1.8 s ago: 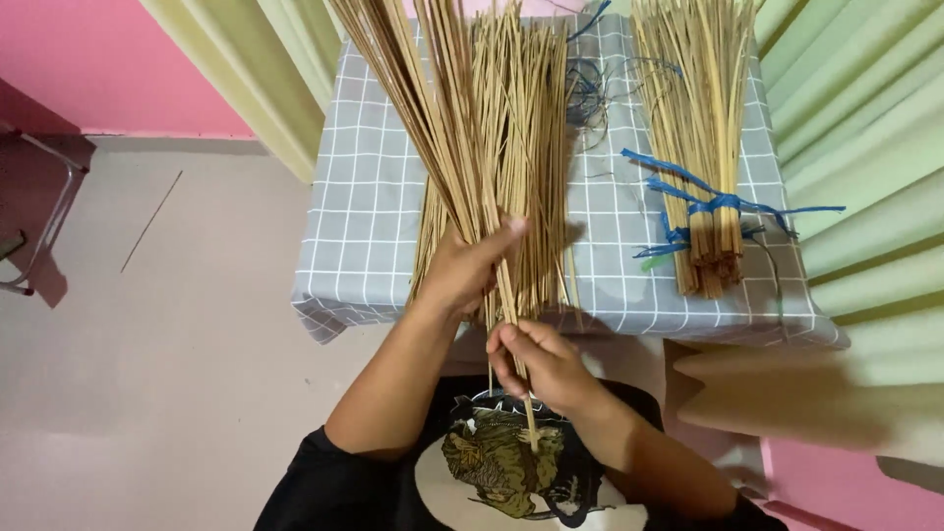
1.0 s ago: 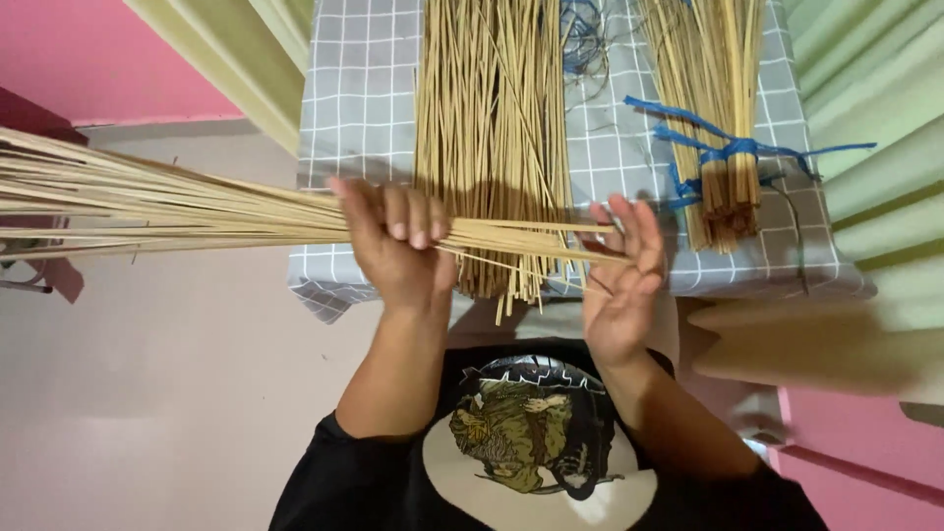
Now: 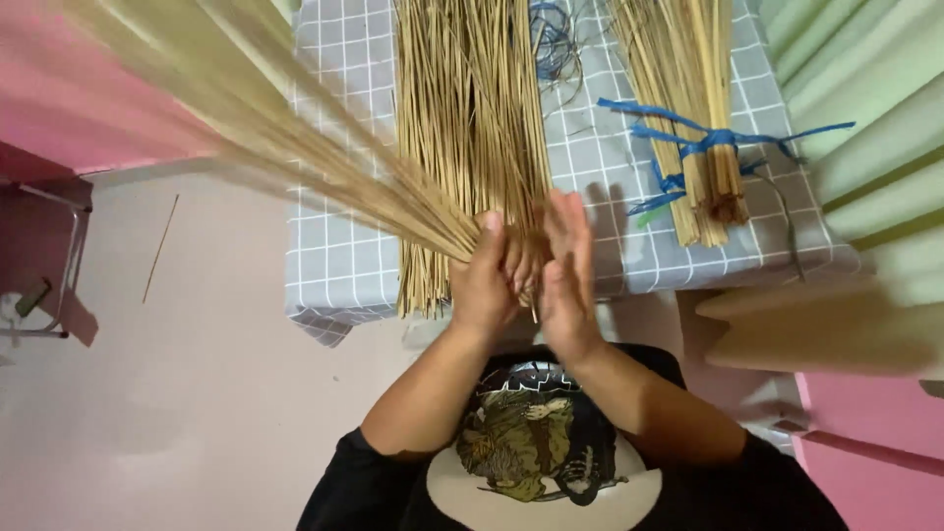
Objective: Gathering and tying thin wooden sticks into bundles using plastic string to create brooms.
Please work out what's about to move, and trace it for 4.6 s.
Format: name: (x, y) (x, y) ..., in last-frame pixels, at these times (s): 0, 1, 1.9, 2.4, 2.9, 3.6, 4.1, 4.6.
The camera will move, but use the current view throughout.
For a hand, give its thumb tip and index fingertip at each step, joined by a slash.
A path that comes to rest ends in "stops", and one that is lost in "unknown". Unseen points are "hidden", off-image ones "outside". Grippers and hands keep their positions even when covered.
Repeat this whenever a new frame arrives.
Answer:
bundle of thin wooden sticks: (325, 165) (786, 53) (231, 196) (245, 203) (229, 251) (216, 300) (308, 143) (314, 254)
left hand: (467, 220)/(500, 276) (508, 281)/(503, 247) (342, 209)/(401, 249) (404, 202)/(451, 239) (370, 233)/(406, 282) (457, 336)/(457, 362) (483, 296)/(526, 293) (467, 290)/(449, 295)
right hand: (574, 253)/(585, 188) (628, 140)/(647, 152) (520, 270)/(526, 249) (520, 277)/(523, 251) (558, 271)/(532, 237) (490, 385)/(527, 370) (516, 295)/(517, 295) (513, 204)/(522, 231)

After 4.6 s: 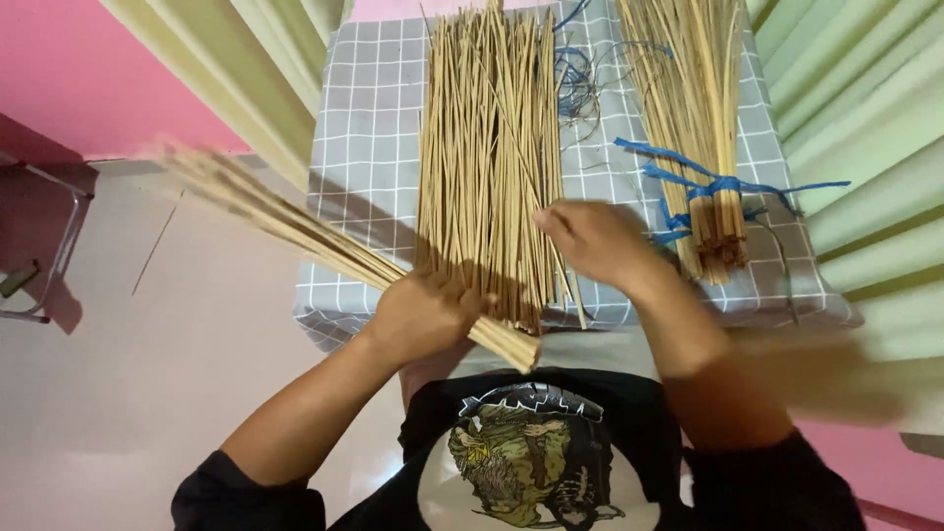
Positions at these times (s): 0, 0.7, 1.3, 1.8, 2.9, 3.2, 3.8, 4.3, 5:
bundle of thin wooden sticks: (339, 254) (407, 221) (432, 193) (381, 217) (424, 125) (672, 81) (551, 93) (350, 131) (288, 213)
single thin wooden stick: (525, 162) (570, 180) (513, 213) hidden hidden hidden hidden hidden hidden
left hand: (482, 303)/(463, 307) (520, 317)/(494, 323) (538, 299)/(561, 296) (520, 305)/(524, 302) (522, 155)/(516, 224) (718, 126)/(671, 167) (639, 136)/(619, 171) (514, 211)/(516, 242) (381, 225)/(417, 272)
right hand: (534, 225)/(537, 252) (582, 221)/(574, 230) (554, 293)/(544, 277) (563, 299)/(537, 297) (522, 304)/(549, 280) (652, 227)/(679, 187) (583, 226)/(587, 217) (540, 279)/(546, 284) (514, 324)/(510, 278)

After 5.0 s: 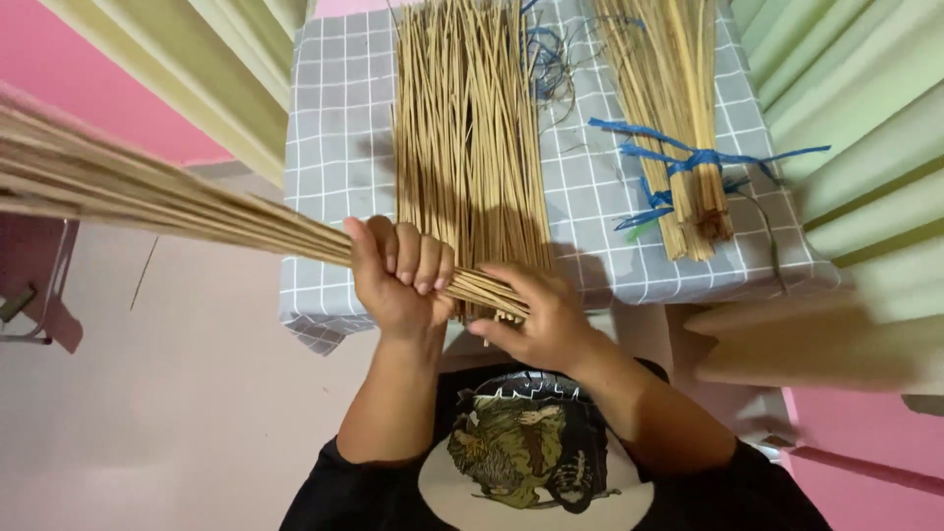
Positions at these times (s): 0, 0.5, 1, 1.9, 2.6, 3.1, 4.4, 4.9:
bundle of thin wooden sticks: (251, 224) (256, 248) (259, 282) (263, 266) (334, 150) (312, 216) (278, 152) (379, 75)
blue plastic string: (544, 56) (544, 56) (544, 56) (544, 56) (544, 56) (544, 56) outside outside
left hand: (348, 228)/(390, 273) (423, 243)/(422, 273) (373, 250)/(417, 285) (475, 310)/(479, 345) (507, 257)/(481, 268) (436, 230)/(416, 218) (420, 111)/(380, 127) (659, 98)/(523, 77)
right hand: (494, 318)/(488, 271) (505, 303)/(513, 275) (610, 256)/(569, 212) (472, 364)/(483, 361) (480, 312)/(511, 327) (530, 23)/(551, 46) outside unknown

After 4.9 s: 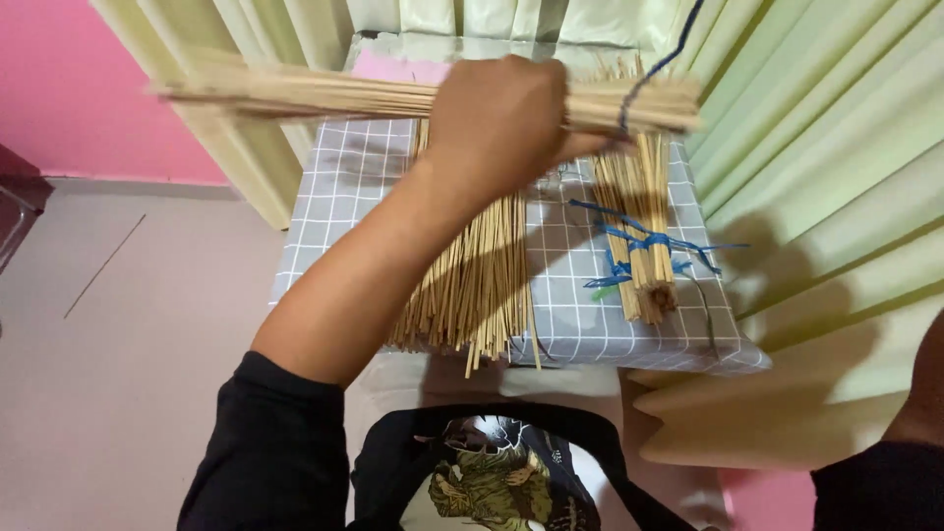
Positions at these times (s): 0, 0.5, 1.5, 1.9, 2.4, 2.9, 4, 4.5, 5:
bundle of thin wooden sticks: (428, 100) (286, 42) (394, 228) (384, 246) (378, 256) (403, 243) (406, 281) (389, 274) (389, 293)
blue plastic string: (664, 62) (162, 254) (508, 233) (500, 238) (529, 239) (514, 225) (556, 291) (501, 252) (508, 283)
left hand: (624, 144)/(530, 120) (300, 162)/(296, 115) (515, 203)/(477, 236) (502, 225)/(483, 238) (536, 256)/(509, 203) (490, 209)/(489, 157) (537, 289)/(545, 261) (489, 254)/(492, 227) (502, 302)/(510, 263)

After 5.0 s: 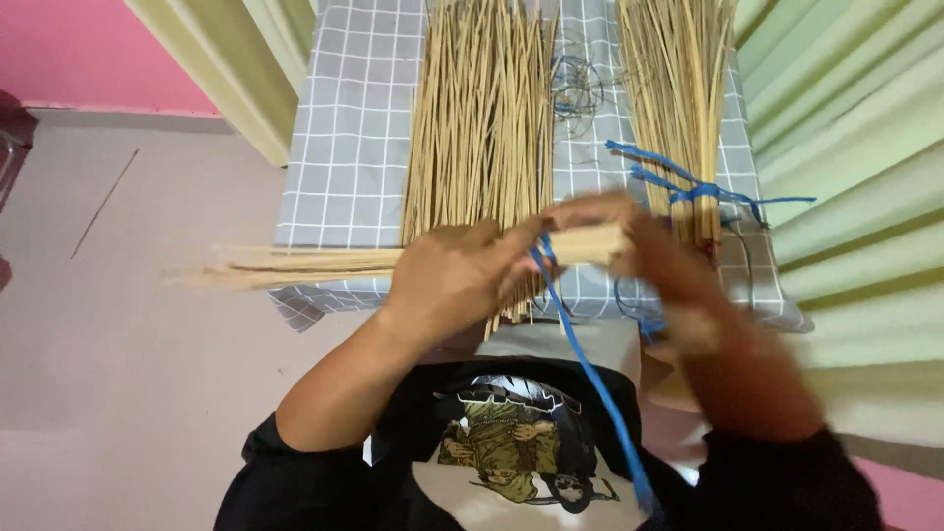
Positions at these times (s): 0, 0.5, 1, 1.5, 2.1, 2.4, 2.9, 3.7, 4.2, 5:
bundle of thin wooden sticks: (406, 261) (404, 264) (380, 252) (365, 242) (356, 259) (394, 275) (346, 265) (319, 292) (375, 176) (556, 160)
blue plastic string: (543, 251) (562, 287) (537, 272) (509, 219) (497, 207) (550, 294) (515, 244) (526, 281) (558, 320) (584, 297)
left hand: (538, 278)/(549, 230) (545, 298)/(554, 264) (525, 278)/(525, 249) (503, 233)/(490, 221) (493, 220)/(480, 197) (539, 306)/(522, 277) (509, 248)/(497, 235) (518, 285)/(508, 272) (539, 316)/(520, 296) (582, 306)/(587, 292)
right hand: (539, 248)/(524, 245) (572, 229)/(571, 232) (584, 250)/(580, 253) (534, 302)/(521, 297) (520, 294)/(491, 275) (602, 214)/(590, 204) (560, 297)/(551, 291) (552, 268)/(553, 274) (568, 305)/(562, 322) (607, 291)/(592, 296)

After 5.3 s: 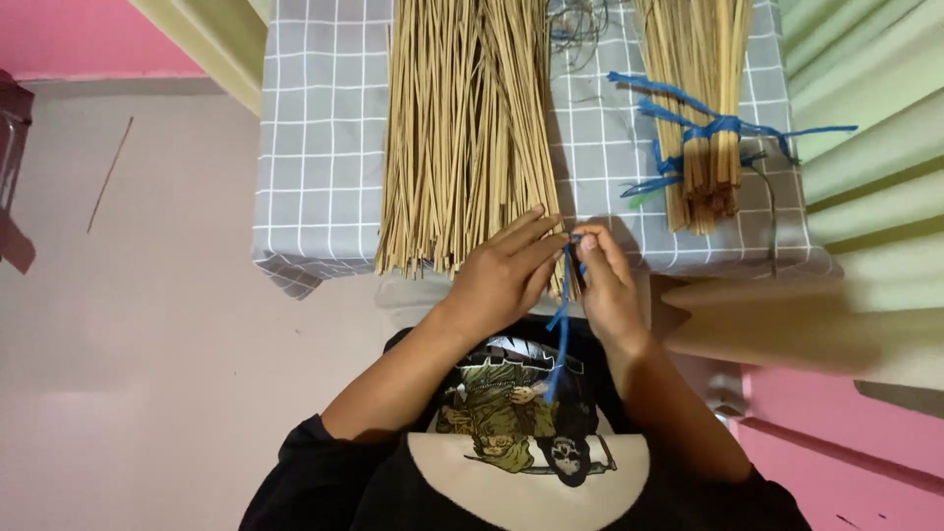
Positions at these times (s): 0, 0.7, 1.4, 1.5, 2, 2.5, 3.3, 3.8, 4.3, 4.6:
blue plastic string: (569, 258) (546, 247) (540, 248) (538, 249) (547, 220) (553, 226) (544, 257) (537, 245) (549, 220) (553, 243)
left hand: (559, 258)/(567, 238) (546, 250)/(538, 251) (529, 243)/(538, 243) (527, 240)/(539, 241) (530, 232)/(545, 217) (539, 233)/(550, 221) (530, 236)/(538, 207) (444, 184)/(427, 140) (427, 170)/(423, 157) (519, 221)/(518, 198)
right hand: (592, 237)/(578, 234) (545, 270)/(550, 243) (553, 246)/(541, 246) (552, 247)/(540, 246) (550, 223)/(540, 211) (548, 240)/(545, 197) (560, 240)/(545, 232) (604, 258)/(597, 253) (674, 242)/(660, 240) (610, 246)/(617, 232)

